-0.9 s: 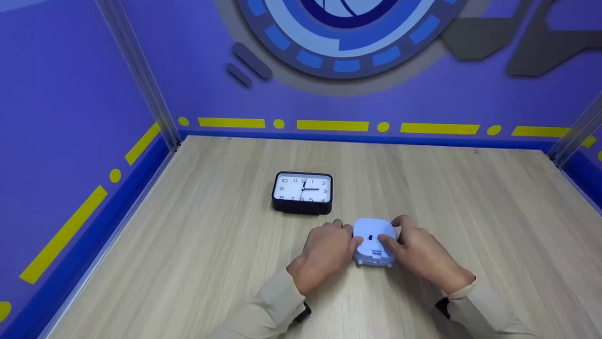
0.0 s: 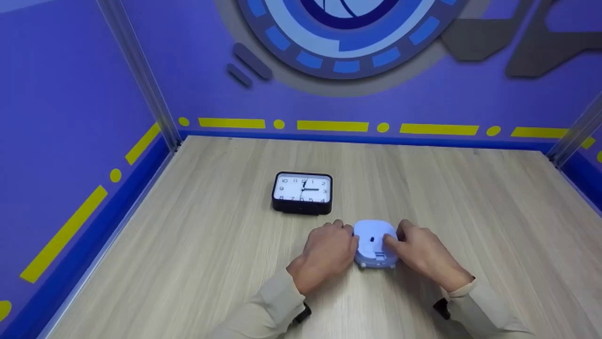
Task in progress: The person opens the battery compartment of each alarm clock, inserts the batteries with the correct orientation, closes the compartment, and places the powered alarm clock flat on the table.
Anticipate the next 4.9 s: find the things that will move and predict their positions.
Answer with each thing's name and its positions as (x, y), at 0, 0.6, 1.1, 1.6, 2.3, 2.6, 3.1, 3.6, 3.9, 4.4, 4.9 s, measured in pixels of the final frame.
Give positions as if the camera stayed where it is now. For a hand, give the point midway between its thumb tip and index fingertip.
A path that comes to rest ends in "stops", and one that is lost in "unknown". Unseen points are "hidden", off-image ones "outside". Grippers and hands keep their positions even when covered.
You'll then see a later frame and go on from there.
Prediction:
left hand: (353, 242) (359, 243) (362, 242) (364, 238) (368, 234) (369, 235) (370, 238) (369, 247) (367, 250) stops
right hand: (395, 243) (395, 239) (398, 237) (391, 237) (390, 237) (391, 233) (391, 226) (396, 228) (398, 225) (403, 234) (405, 243)

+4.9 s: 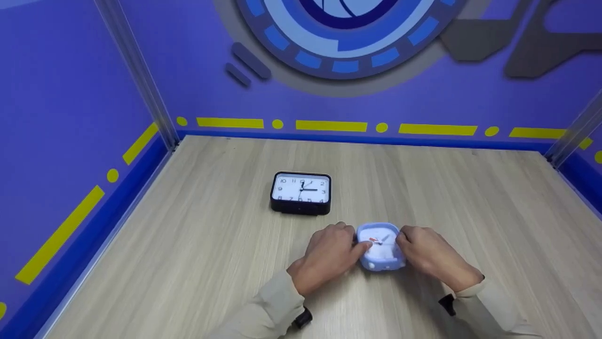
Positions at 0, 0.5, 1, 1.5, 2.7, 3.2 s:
light blue alarm clock: (380, 247) (382, 248) (380, 244) (381, 218) (385, 195) (385, 195)
left hand: (362, 248) (364, 249) (365, 249) (366, 226) (374, 206) (375, 209)
right hand: (404, 243) (401, 247) (401, 249) (400, 227) (402, 205) (401, 205)

